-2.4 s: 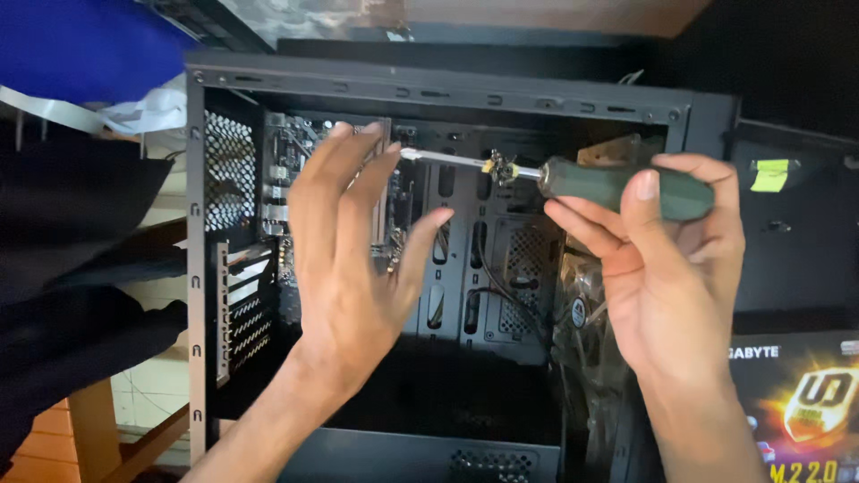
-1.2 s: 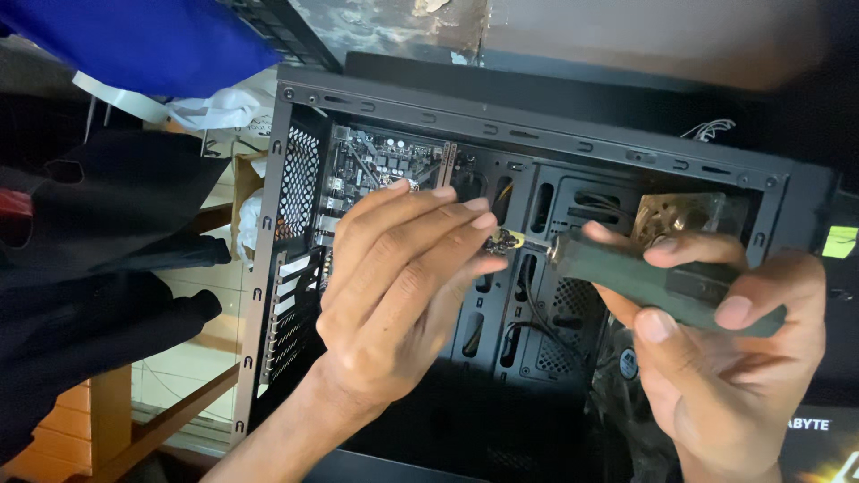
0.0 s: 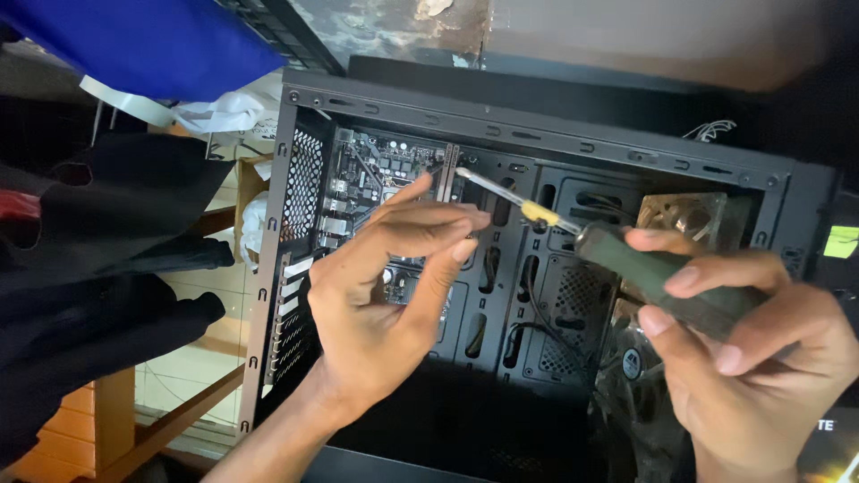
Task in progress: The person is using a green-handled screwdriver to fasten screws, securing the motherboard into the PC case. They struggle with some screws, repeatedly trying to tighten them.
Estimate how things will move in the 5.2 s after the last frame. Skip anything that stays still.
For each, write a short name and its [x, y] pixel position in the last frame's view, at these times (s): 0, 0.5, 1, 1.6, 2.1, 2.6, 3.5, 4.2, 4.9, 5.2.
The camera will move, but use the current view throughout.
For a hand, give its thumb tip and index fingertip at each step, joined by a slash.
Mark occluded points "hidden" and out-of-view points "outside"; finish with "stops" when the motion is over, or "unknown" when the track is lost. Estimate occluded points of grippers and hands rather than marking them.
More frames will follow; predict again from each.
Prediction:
green-handled screwdriver: [615, 254] [664, 278] [663, 301] [663, 296] [668, 299] [669, 292] [633, 248] [572, 229] [556, 220] [561, 211]
small metal screw: hidden [459, 237] [455, 233] [457, 231] [460, 235] [468, 242] [448, 234] [359, 250] [345, 235] [415, 200]
left hand: [467, 242]/[463, 246] [464, 250]/[446, 235] [457, 248]/[442, 236] [463, 244]/[445, 236] [468, 250]/[450, 239] [466, 244]/[463, 240] [431, 232]/[448, 237] [364, 261]/[367, 235] [349, 251]/[362, 217] [291, 225]/[350, 176]
right hand: [655, 320]/[729, 354] [725, 340]/[814, 370] [728, 363]/[821, 399] [727, 358]/[821, 396] [735, 358]/[815, 390] [735, 354]/[808, 369] [699, 284]/[751, 258] [626, 244]/[660, 222] [609, 235]/[633, 208] [615, 230]/[646, 208]

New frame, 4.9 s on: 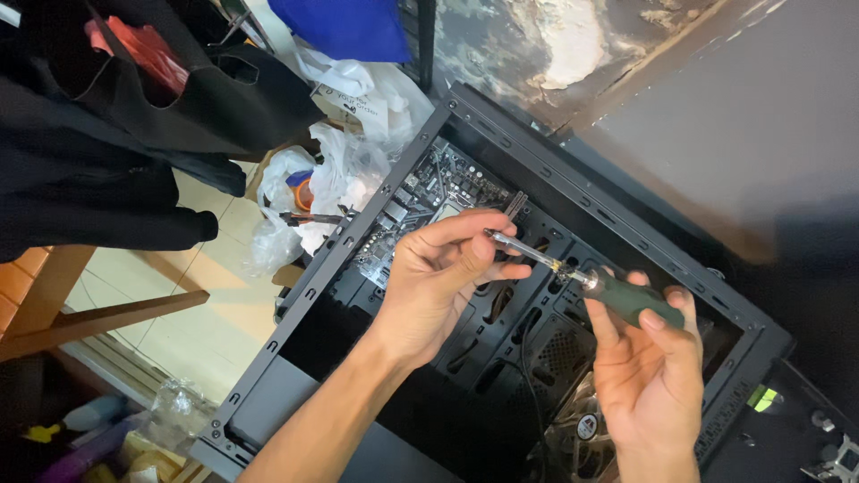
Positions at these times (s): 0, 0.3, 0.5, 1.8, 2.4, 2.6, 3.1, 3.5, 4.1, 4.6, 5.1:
green-handled screwdriver: [607, 290] [615, 285] [622, 272] [505, 201] [492, 195] [486, 193] [479, 190] [470, 189] [463, 183] [446, 169] [464, 166]
small metal screw: [487, 232] [500, 226] [496, 205] hidden hidden hidden hidden hidden hidden hidden hidden
left hand: [488, 245]/[504, 225] [443, 205]/[498, 190] [483, 261]/[482, 228] [481, 295]/[457, 177] [480, 299]/[459, 180] [480, 296]/[458, 183] [477, 285]/[460, 183] [461, 254]/[462, 182] [491, 282]/[462, 177] [490, 225]/[467, 188] [484, 206]/[472, 171]
right hand: [646, 317]/[671, 306] [654, 316]/[681, 310] [660, 302]/[697, 281] [519, 208]/[540, 208] [501, 200]/[514, 196] [498, 197]/[509, 191] [488, 191]/[495, 188] [477, 189]/[481, 184] [454, 180]/[461, 163] [444, 184]/[437, 151] [445, 167]/[477, 160]

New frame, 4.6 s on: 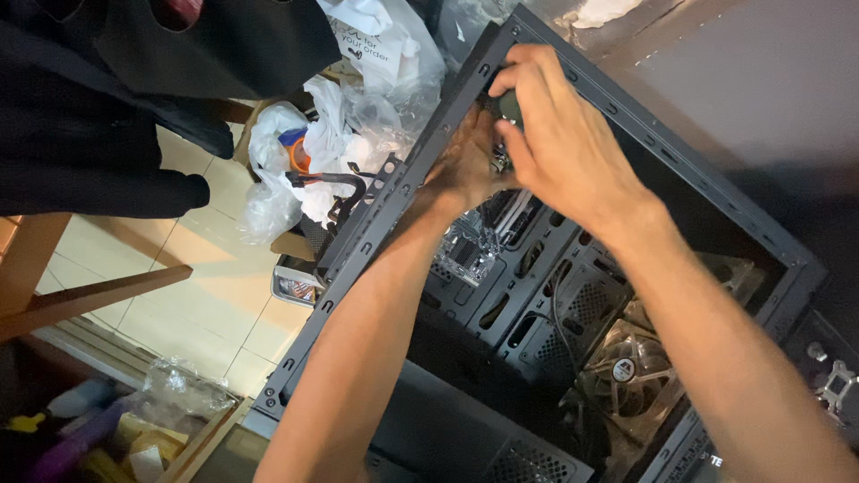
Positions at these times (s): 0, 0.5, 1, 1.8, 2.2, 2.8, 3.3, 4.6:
left hand: [527, 176]/[502, 136] [521, 155]/[505, 118] [512, 154]/[507, 116] [502, 171]/[503, 171] [503, 155]/[502, 148] [506, 171]/[500, 155] [498, 160]/[495, 154] [505, 171]/[496, 153]
right hand: [505, 124]/[503, 85] [497, 108]/[538, 97] [493, 100]/[539, 101] [494, 112]/[507, 81] [498, 110]/[498, 84] [481, 99]/[538, 93] [478, 101]/[533, 96] [491, 93]/[531, 80]

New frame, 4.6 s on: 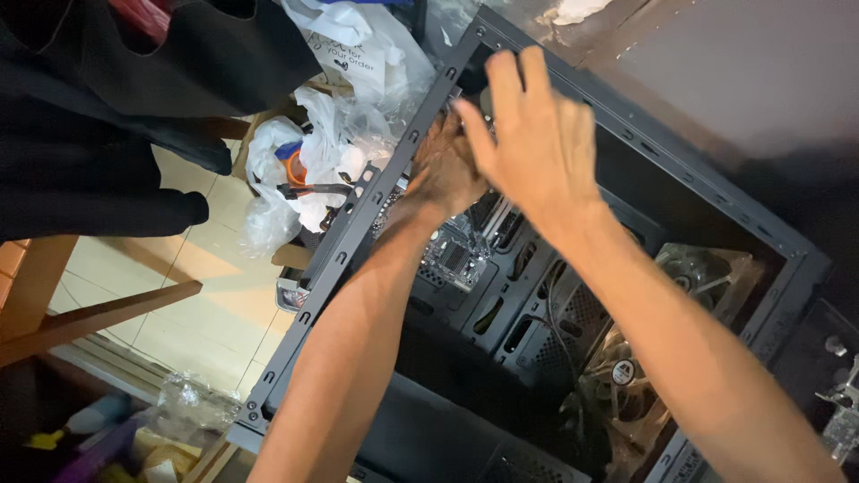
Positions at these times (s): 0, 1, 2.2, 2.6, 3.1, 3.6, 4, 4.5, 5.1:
green-handled screwdriver: [486, 103] [474, 100] [525, 120] [524, 120] [519, 119] [512, 117] [506, 104] [510, 120] [513, 118]
left hand: [490, 172]/[482, 155] [492, 173]/[480, 106] [487, 194]/[470, 122] [487, 164]/[479, 143] [483, 169]/[482, 139] [486, 163]/[489, 121] [492, 163]/[488, 122] [484, 164]/[480, 118] [480, 165]/[475, 116]
right hand: [461, 96]/[499, 80] [482, 117]/[474, 87] [518, 129]/[530, 113] [517, 130]/[525, 114] [514, 131]/[526, 114] [507, 137]/[516, 100] [472, 103]/[526, 89] [505, 136]/[520, 110] [511, 131]/[535, 101]

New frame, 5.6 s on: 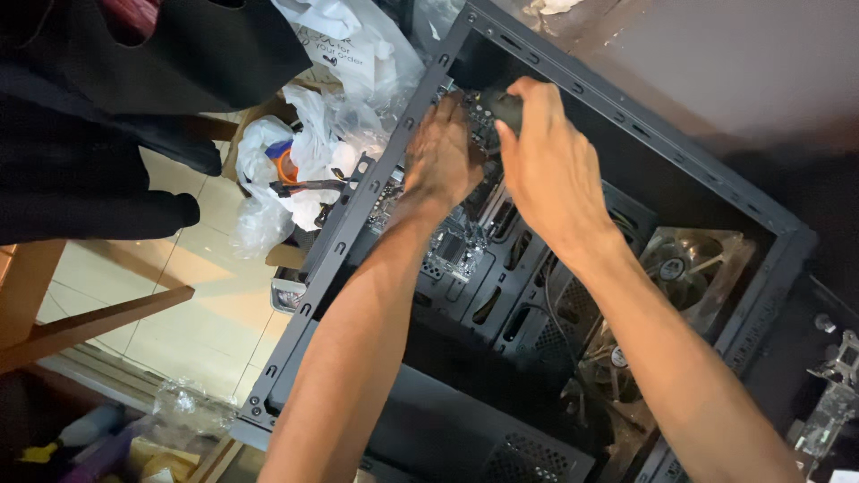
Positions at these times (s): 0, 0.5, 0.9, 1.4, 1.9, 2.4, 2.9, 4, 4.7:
green-handled screwdriver: [502, 107] [531, 117] [532, 115] [519, 108] [520, 109] [526, 106] [568, 132] [589, 133] [634, 138]
left hand: [477, 164]/[465, 107] [472, 143]/[465, 117] [471, 143]/[464, 127] [466, 150]/[464, 117] [463, 150]/[459, 139] [462, 148]/[459, 135] [455, 138]/[447, 106] [439, 132]/[453, 126] [480, 141]/[501, 127]
right hand: [499, 127]/[516, 98] [543, 136]/[559, 99] [540, 132]/[553, 100] [514, 122]/[536, 95] [518, 123]/[537, 96] [525, 123]/[548, 92] [579, 154]/[600, 125] [602, 157]/[625, 128] [678, 169]/[705, 142]

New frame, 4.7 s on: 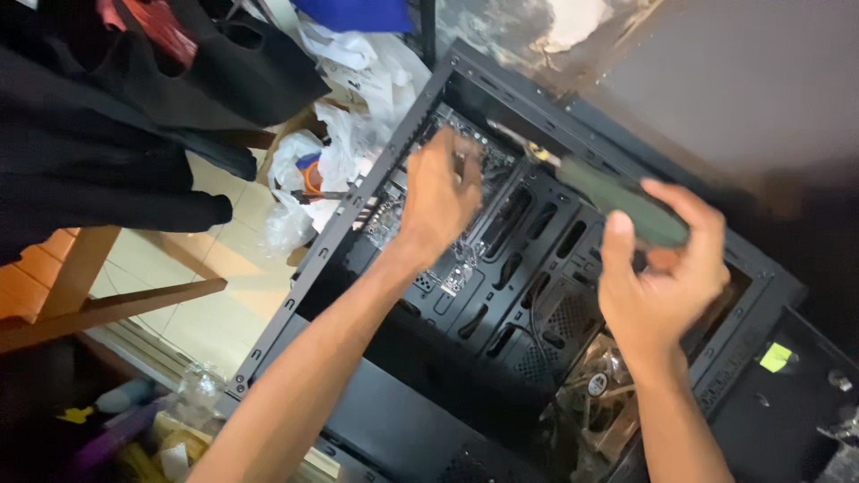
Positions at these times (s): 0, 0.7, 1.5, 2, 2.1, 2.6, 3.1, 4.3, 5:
green-handled screwdriver: [588, 182] [641, 253] [630, 245] [632, 241] [632, 240] [596, 183] [500, 152] [468, 141] [466, 139]
small metal screw: hidden [488, 168] [470, 171] [469, 176] [469, 173] [470, 133] hidden hidden hidden
left hand: [462, 173]/[480, 162] [485, 185]/[481, 150] [471, 181]/[480, 159] [473, 191]/[485, 163] [470, 190]/[485, 162] [517, 253]/[481, 200] [532, 268]/[466, 160] [539, 252]/[475, 147] [541, 239]/[473, 144]
right hand: [625, 214]/[652, 191] [708, 308]/[757, 278] [687, 294]/[725, 258] [681, 275]/[705, 247] [682, 274]/[707, 247] [639, 205]/[684, 191] [508, 154]/[526, 138] [459, 140]/[476, 125] [458, 139]/[473, 122]

